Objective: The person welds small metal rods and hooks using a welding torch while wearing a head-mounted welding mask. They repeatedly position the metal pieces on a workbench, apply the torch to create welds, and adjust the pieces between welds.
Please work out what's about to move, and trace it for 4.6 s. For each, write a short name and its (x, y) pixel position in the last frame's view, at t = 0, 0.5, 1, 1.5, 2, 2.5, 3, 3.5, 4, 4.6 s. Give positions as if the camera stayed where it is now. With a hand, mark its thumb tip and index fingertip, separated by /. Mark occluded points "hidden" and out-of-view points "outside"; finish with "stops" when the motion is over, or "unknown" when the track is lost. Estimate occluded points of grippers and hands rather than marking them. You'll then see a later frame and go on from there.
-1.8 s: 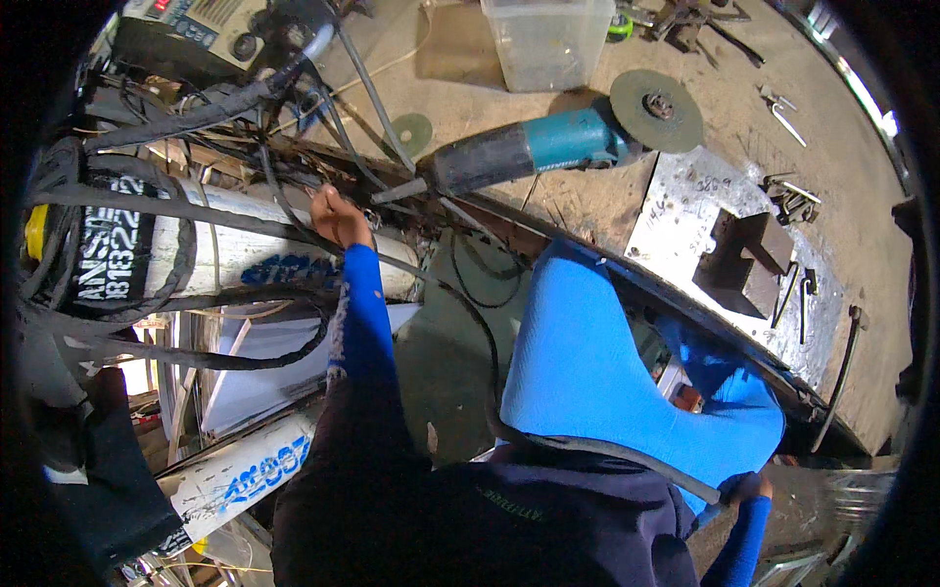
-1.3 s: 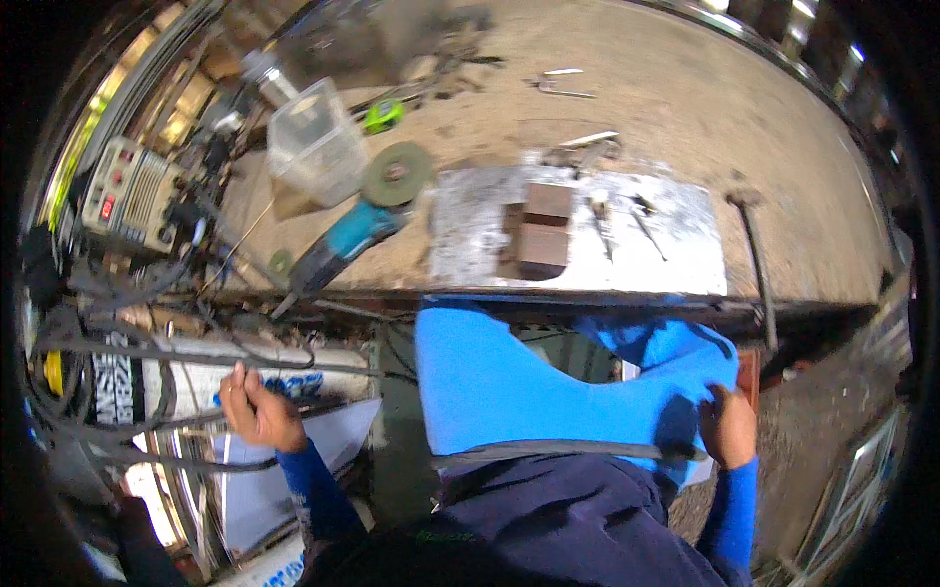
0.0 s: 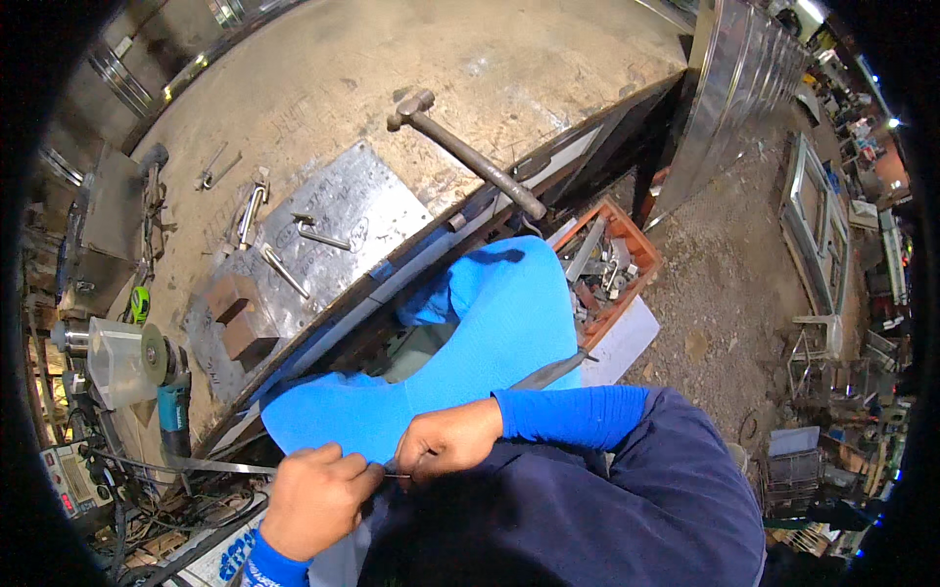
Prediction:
thin filler wire rod: (220, 467) (296, 390) (413, 285) (349, 327) (320, 337) (299, 354) (275, 410) (334, 372) (356, 428) (390, 388)
left hand: (361, 495)/(377, 479) (324, 515)/(341, 508) (358, 414)/(346, 393) (362, 384)/(356, 388) (344, 406)/(339, 417) (306, 408)/(302, 413) (280, 418)/(276, 426) (313, 536)/(307, 536) (331, 472)/(322, 458) (371, 456)/(375, 438)
right hand: (418, 483)/(416, 488) (413, 553)/(362, 546) (382, 425)/(363, 400) (389, 397)/(385, 386) (366, 416)/(327, 388) (331, 410)/(293, 384) (301, 403)/(276, 394) (388, 319)/(356, 304) (376, 437)/(361, 429) (414, 359)/(394, 355)

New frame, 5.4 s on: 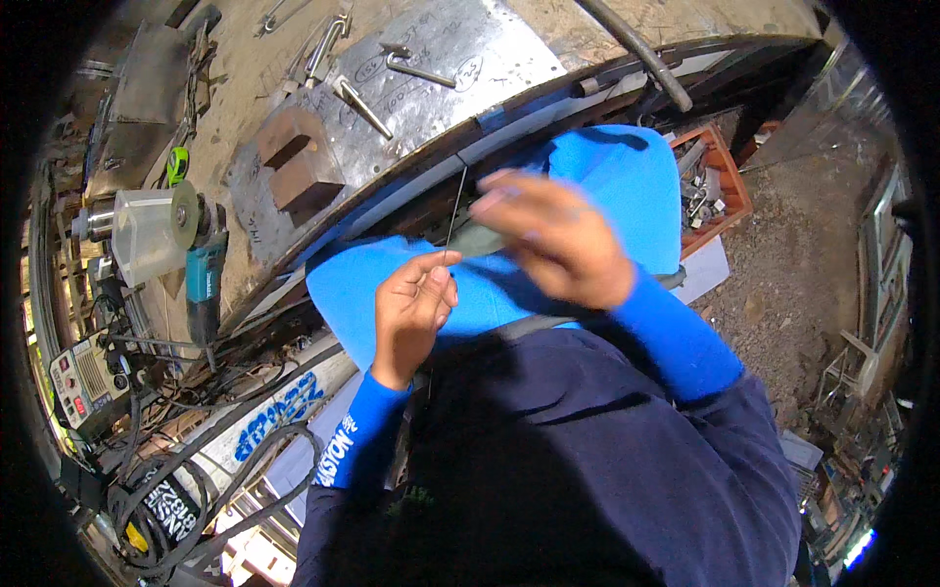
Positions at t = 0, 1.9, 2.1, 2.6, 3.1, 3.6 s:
thin filler wire rod: (451, 235) (449, 158) (448, 151) (449, 131) stops
black TIG welding torch: hidden (536, 80) (547, 81) (533, 89) (520, 91) (524, 82)
left hand: (445, 269)/(459, 262) (440, 187)/(442, 178) (439, 176)/(441, 167) stops
right hand: (519, 243)/(487, 215) (595, 156)/(603, 85) (603, 160)/(616, 90) (584, 169)/(588, 99) (573, 159)/(577, 88) (580, 123)/(580, 69)

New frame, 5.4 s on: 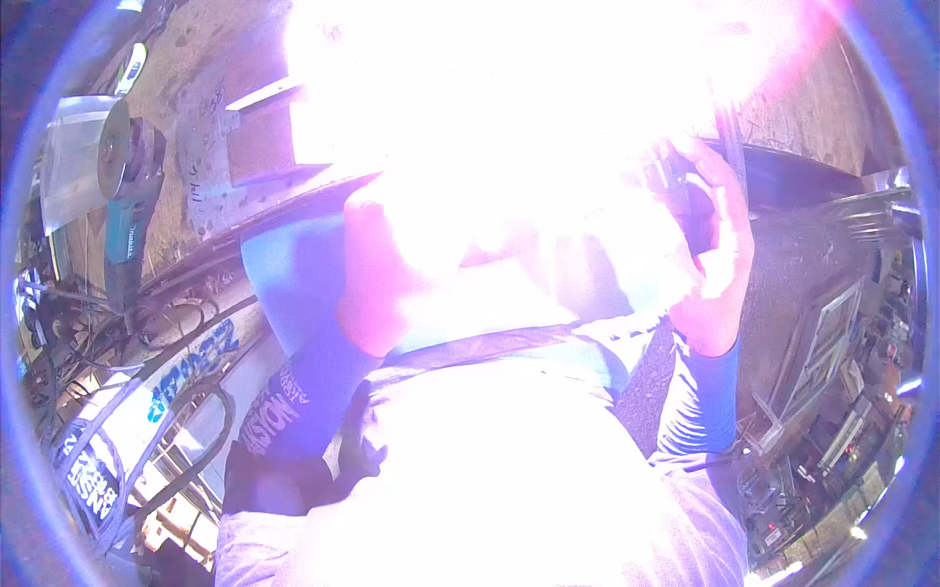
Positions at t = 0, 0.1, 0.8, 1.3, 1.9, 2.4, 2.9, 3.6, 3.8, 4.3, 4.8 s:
thin filler wire rod: hidden hidden (490, 122) (488, 125) (486, 127) (488, 128) (488, 127) (489, 131) (484, 132) (479, 114) (471, 65)
black TIG welding torch: (661, 169) (659, 168) (623, 135) (622, 136) (617, 135) (622, 134) (620, 135) (620, 136) (632, 132) (634, 128) (669, 92)
left hand: (459, 185)/(462, 167) (458, 184)/(462, 164) (457, 171)/(458, 154) (459, 174)/(462, 158) (458, 172)/(458, 155) (460, 176)/(460, 161) (460, 175)/(460, 159) (462, 181)/(463, 160) (459, 178)/(461, 158) (442, 161)/(445, 145) (379, 26)/(426, 6)
right hand: (660, 212)/(681, 139) (662, 211)/(682, 139) (646, 217)/(667, 143) (647, 219)/(659, 147) (647, 221)/(656, 150) (646, 222)/(665, 147) (647, 222)/(664, 148) (641, 222)/(663, 150) (649, 216)/(678, 146) (657, 209)/(687, 139) (698, 163)/(723, 91)

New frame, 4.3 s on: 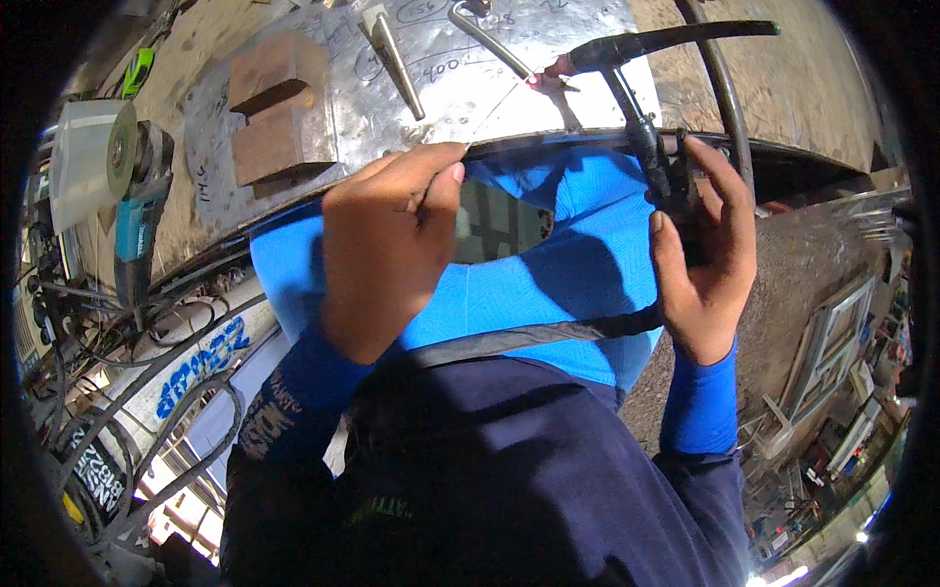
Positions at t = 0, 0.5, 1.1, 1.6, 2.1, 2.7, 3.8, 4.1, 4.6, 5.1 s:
thin filler wire rod: (486, 119) (478, 70) (467, 17) (466, 20) (464, 22) (467, 21) (469, 21) (470, 21) (464, 20) (459, 20)
black TIG welding torch: (642, 132) (677, 94) (655, 99) (647, 99) (642, 86) (641, 95) (642, 94) (643, 91) (641, 96) (648, 92)
left hand: (449, 166)/(453, 149) (385, 32)/(430, 12) (408, 21)/(438, 11) (410, 24)/(436, 12) (398, 26)/(435, 11) (417, 27)/(442, 14) (427, 27)/(441, 14) (423, 28)/(440, 13) (418, 27)/(436, 16) (401, 23)/(425, 9)
right hand: (667, 214)/(695, 143) (707, 167)/(730, 92) (695, 174)/(705, 103) (692, 171)/(698, 93) (698, 155)/(692, 71) (694, 168)/(685, 91) (695, 164)/(688, 93) (696, 164)/(693, 87) (695, 166)/(684, 98) (694, 164)/(697, 88)

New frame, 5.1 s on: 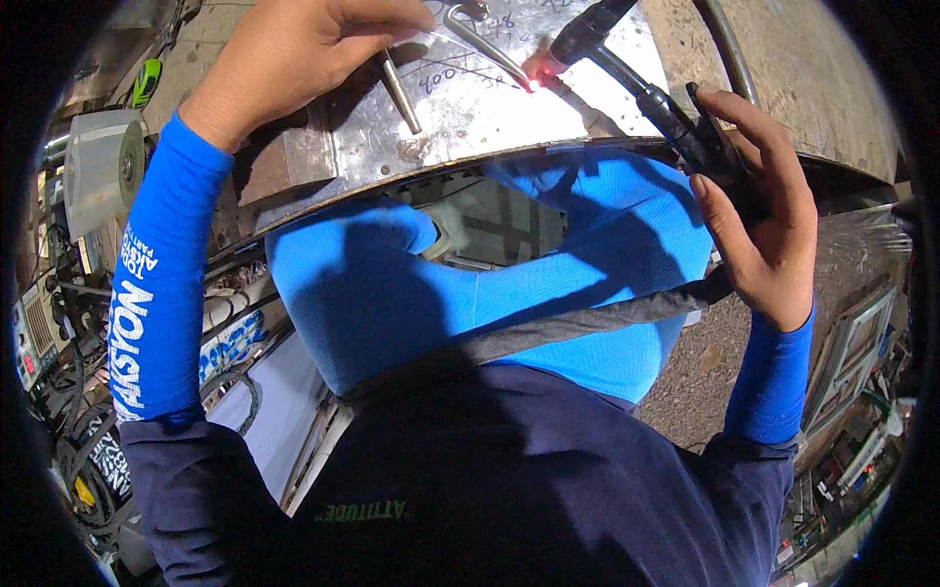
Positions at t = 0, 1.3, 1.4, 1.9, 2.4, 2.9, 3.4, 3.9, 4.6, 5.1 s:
thin filler wire rod: (452, 29) (443, 17) (436, 11) (439, 21) (435, 6) (429, 3) (423, 2) outside (429, 2) hidden
left hand: (392, 37)/(416, 20) (396, 23)/(420, 3) (382, 18)/outside (386, 21)/(403, 4) (357, 11)/outside (357, 18)/outside (354, 16)/outside (352, 11)/outside (354, 16)/outside (370, 12)/outside
right hand: (705, 182)/(709, 99) (701, 179)/(706, 96) (700, 179)/(705, 96) (699, 180)/(700, 100) (702, 181)/(713, 103) (699, 185)/(706, 104) (698, 186)/(702, 107) (706, 184)/(719, 108) (692, 189)/(703, 105) (692, 189)/(690, 113)

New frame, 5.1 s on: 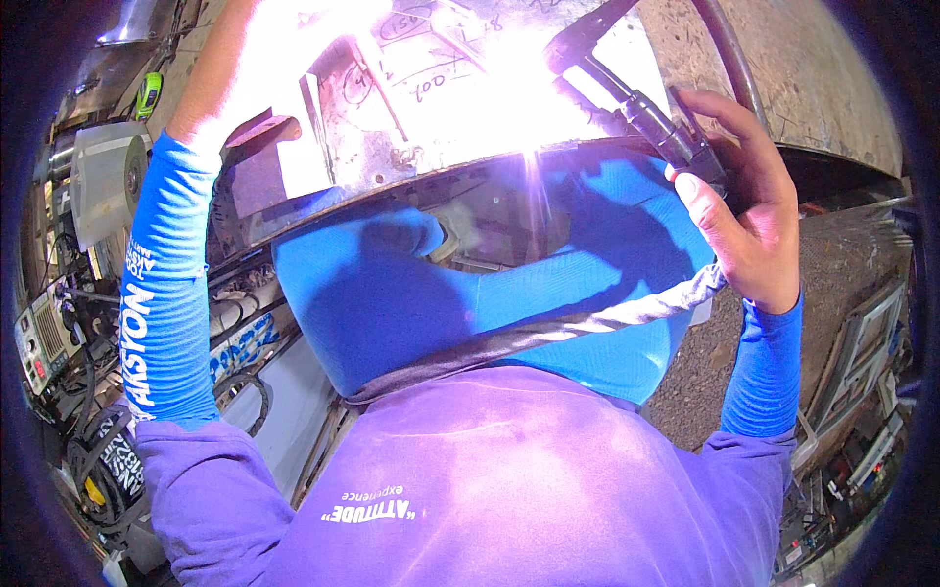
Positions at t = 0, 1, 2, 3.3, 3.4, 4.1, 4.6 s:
black TIG welding torch: (640, 112) (728, 336) (664, 315) hidden hidden hidden hidden
steel J-shaped hook: (467, 50) (467, 50) (310, 97) outside stops
steel J-shaped hook: (383, 92) (383, 92) (383, 92) (383, 92) (383, 92) (383, 92) (379, 66)
left hand: (360, 20)/(376, 4) outside (285, 72)/(300, 48) unknown
right hand: (689, 183)/(684, 106) (737, 331)/(724, 320) (671, 299)/(655, 291) (668, 303)/(654, 292) (668, 304)/(653, 293) (672, 298)/(659, 287) (668, 290)/(658, 278)

